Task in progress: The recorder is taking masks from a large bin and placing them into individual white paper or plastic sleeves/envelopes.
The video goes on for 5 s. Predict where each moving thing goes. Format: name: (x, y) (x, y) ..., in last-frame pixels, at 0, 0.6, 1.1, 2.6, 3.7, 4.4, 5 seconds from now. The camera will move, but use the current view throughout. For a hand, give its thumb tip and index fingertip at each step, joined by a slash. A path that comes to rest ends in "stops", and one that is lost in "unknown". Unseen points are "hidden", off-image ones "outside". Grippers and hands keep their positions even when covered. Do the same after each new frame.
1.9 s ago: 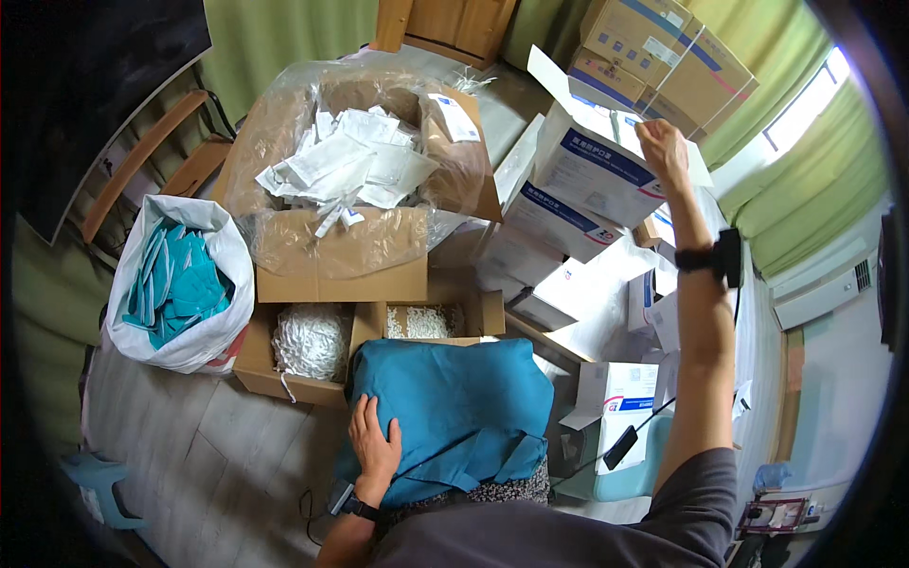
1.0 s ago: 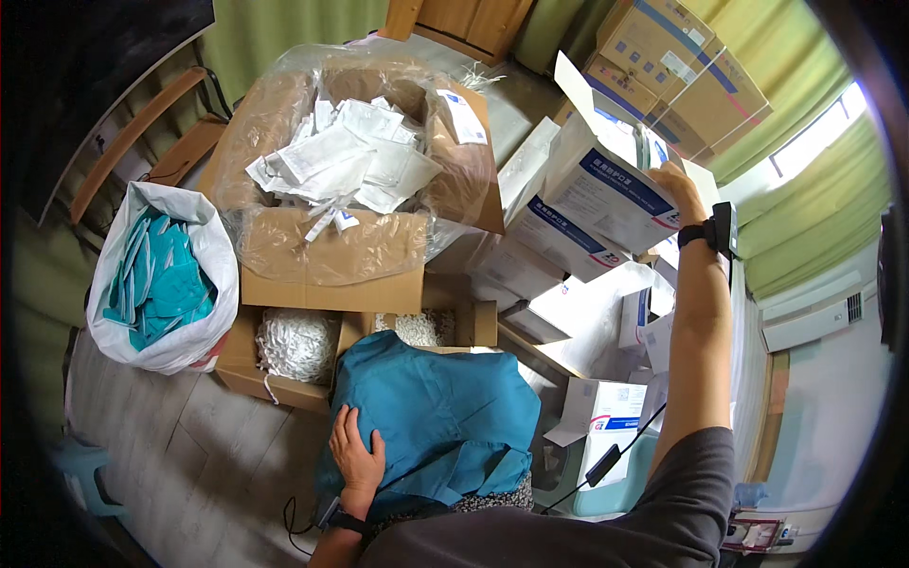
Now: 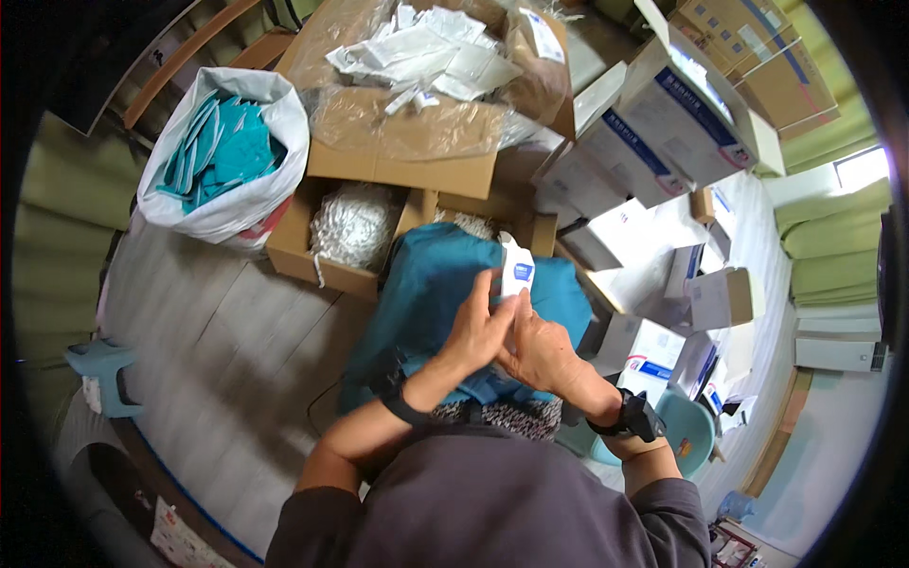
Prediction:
bunch of white mask sleeves: (514, 270) (469, 342) (486, 370) (470, 364) (495, 384) (472, 372) (479, 385)
left hand: (512, 299)/(503, 273) (470, 309)/(473, 294) (487, 335)/(481, 331) (471, 320)/(465, 306) (512, 381)/(501, 388) (481, 320)/(469, 305) (508, 335)/(498, 328)
right hand: (499, 345)/(524, 294) (517, 357)/(526, 343) (558, 401)/(559, 399) (502, 298)/(506, 289) (523, 317)/(532, 320) (523, 366)/(522, 373) (521, 322)/(523, 318)

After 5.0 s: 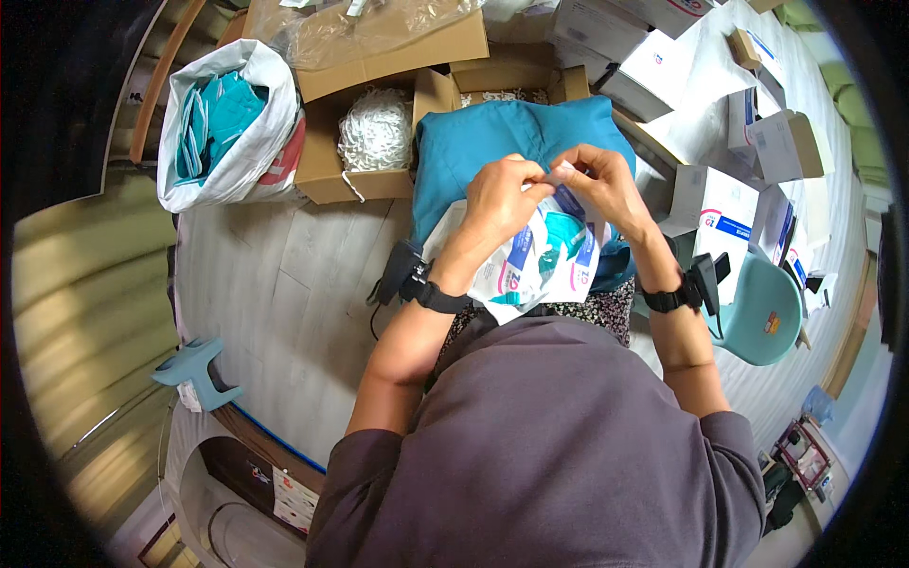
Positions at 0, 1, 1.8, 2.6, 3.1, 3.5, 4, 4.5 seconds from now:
bunch of white mask sleeves: (528, 253) (531, 228) (470, 193) (453, 214) (431, 263) (496, 199) (605, 165) (629, 169)
teal folded mask: hidden (650, 258) (577, 249) (519, 265) (526, 271) stops
left hand: (550, 189)/(539, 184) (503, 158)/(495, 176) (432, 147)/(436, 162) (420, 166)/(444, 176) (445, 196)/(464, 204) (467, 171)/(482, 190) (551, 183)/(551, 164) (536, 201)/(531, 167)
right hand: (559, 169)/(561, 166) (586, 176)/(588, 177) (546, 167)/(540, 157) (535, 270)/(527, 257) (489, 244)/(418, 233) (559, 193)/(539, 177) (648, 158)/(642, 139) (688, 165)/(683, 150)

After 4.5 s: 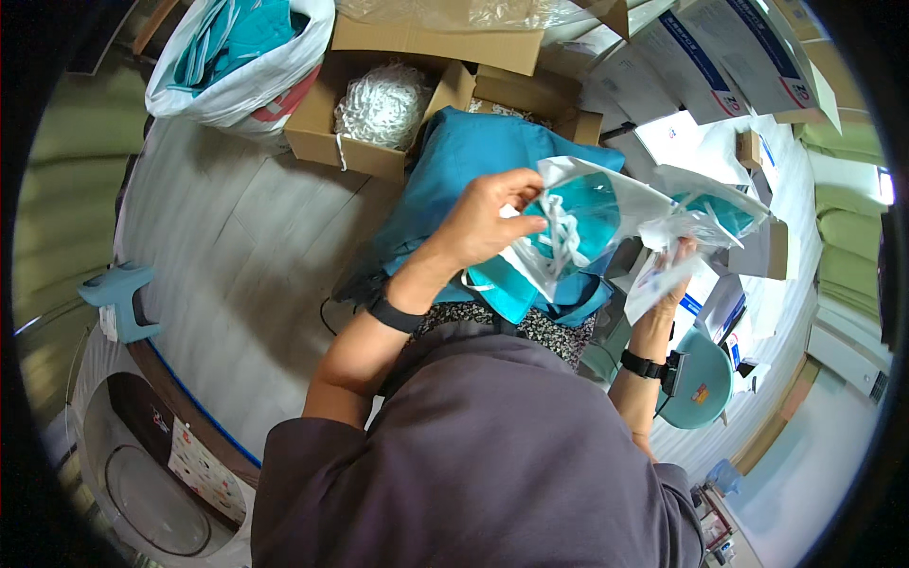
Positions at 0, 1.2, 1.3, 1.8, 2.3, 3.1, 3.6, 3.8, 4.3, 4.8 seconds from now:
bunch of white mask sleeves: (632, 227) (607, 243) (612, 246) (660, 267) (622, 242) (683, 210) (664, 162) (630, 121) outside outside
teal folded mask: (579, 220) (567, 219) (557, 192) (551, 229) stops
teal folded mask: hidden hidden hidden (671, 229) (604, 195) (523, 250) (484, 252) stops
left hand: (544, 229)/(551, 195) (563, 226)/(563, 226) (537, 193)/(552, 191) (577, 224)/(588, 200) (600, 221)/(586, 224) (478, 230)/(471, 233) (493, 557)/(627, 487) (508, 531)/(643, 466) (487, 367)/(624, 337) (490, 450)/(619, 417)
right hand: (679, 239)/(678, 225) (626, 235)/(626, 221) (634, 239)/(638, 221) (646, 296)/(637, 276) (628, 237)/(613, 221) (661, 222)/(654, 206) (650, 198)/(640, 182) (641, 163)/(623, 151) outside (530, 159)/(555, 161)

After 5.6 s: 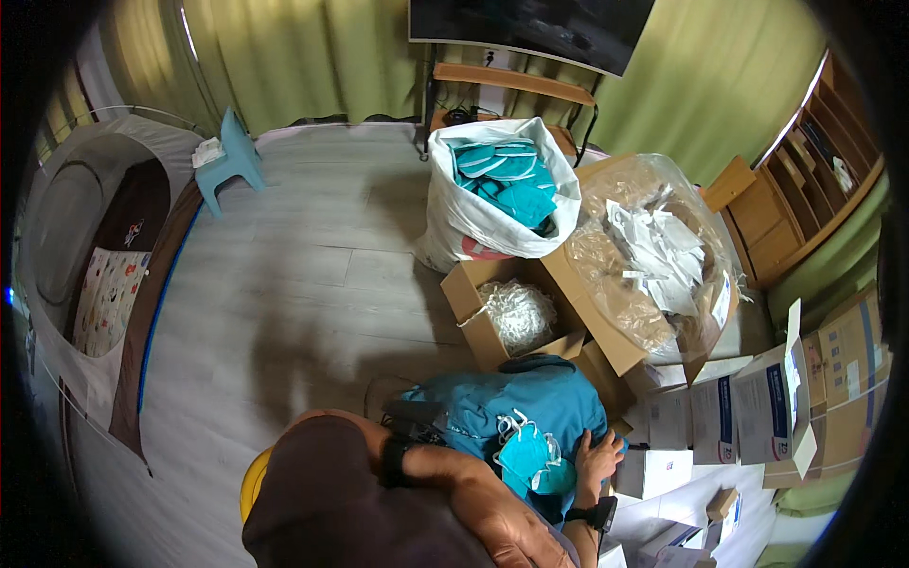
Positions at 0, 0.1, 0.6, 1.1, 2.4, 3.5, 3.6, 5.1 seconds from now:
teal folded mask: (523, 453) (523, 453) (523, 453) (523, 453) (615, 435) (571, 433) stops
left hand: outside outside outside outside (600, 438)/(587, 454) (592, 450)/(573, 466) (592, 452)/(572, 467) (545, 425)/(553, 437)
right hand: (588, 435)/(613, 431) (591, 435)/(615, 434) (525, 450)/(549, 442) (536, 460)/(553, 454) (619, 457)/(618, 449) (592, 459)/(588, 461) (591, 460)/(590, 462) (618, 448)/(615, 447)

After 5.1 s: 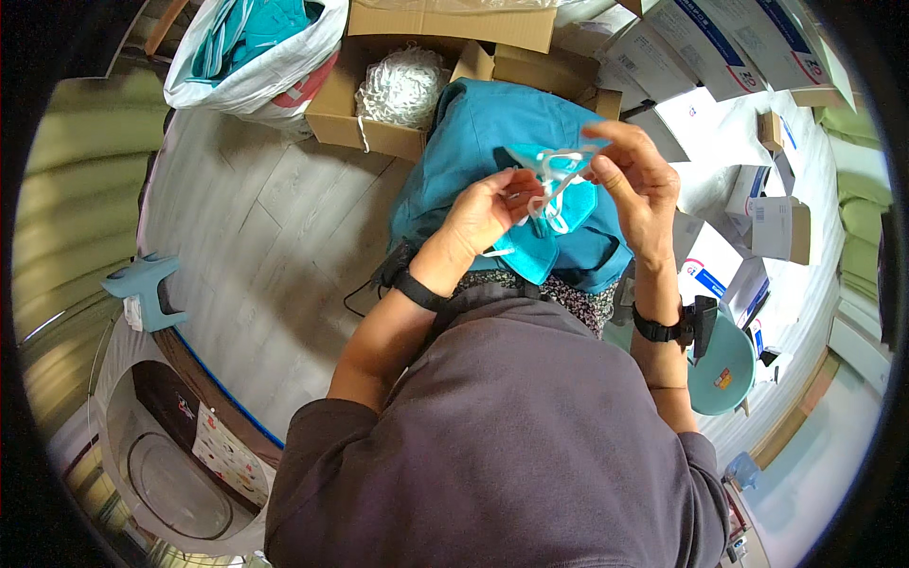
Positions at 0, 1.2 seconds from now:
teal folded mask: (547, 160) (654, 202)
white elastic mask strap: (557, 177) (484, 177)
left hand: (506, 173)/(528, 176) (619, 196)/(604, 186)
right hand: (598, 153)/(596, 152) (693, 182)/(691, 172)

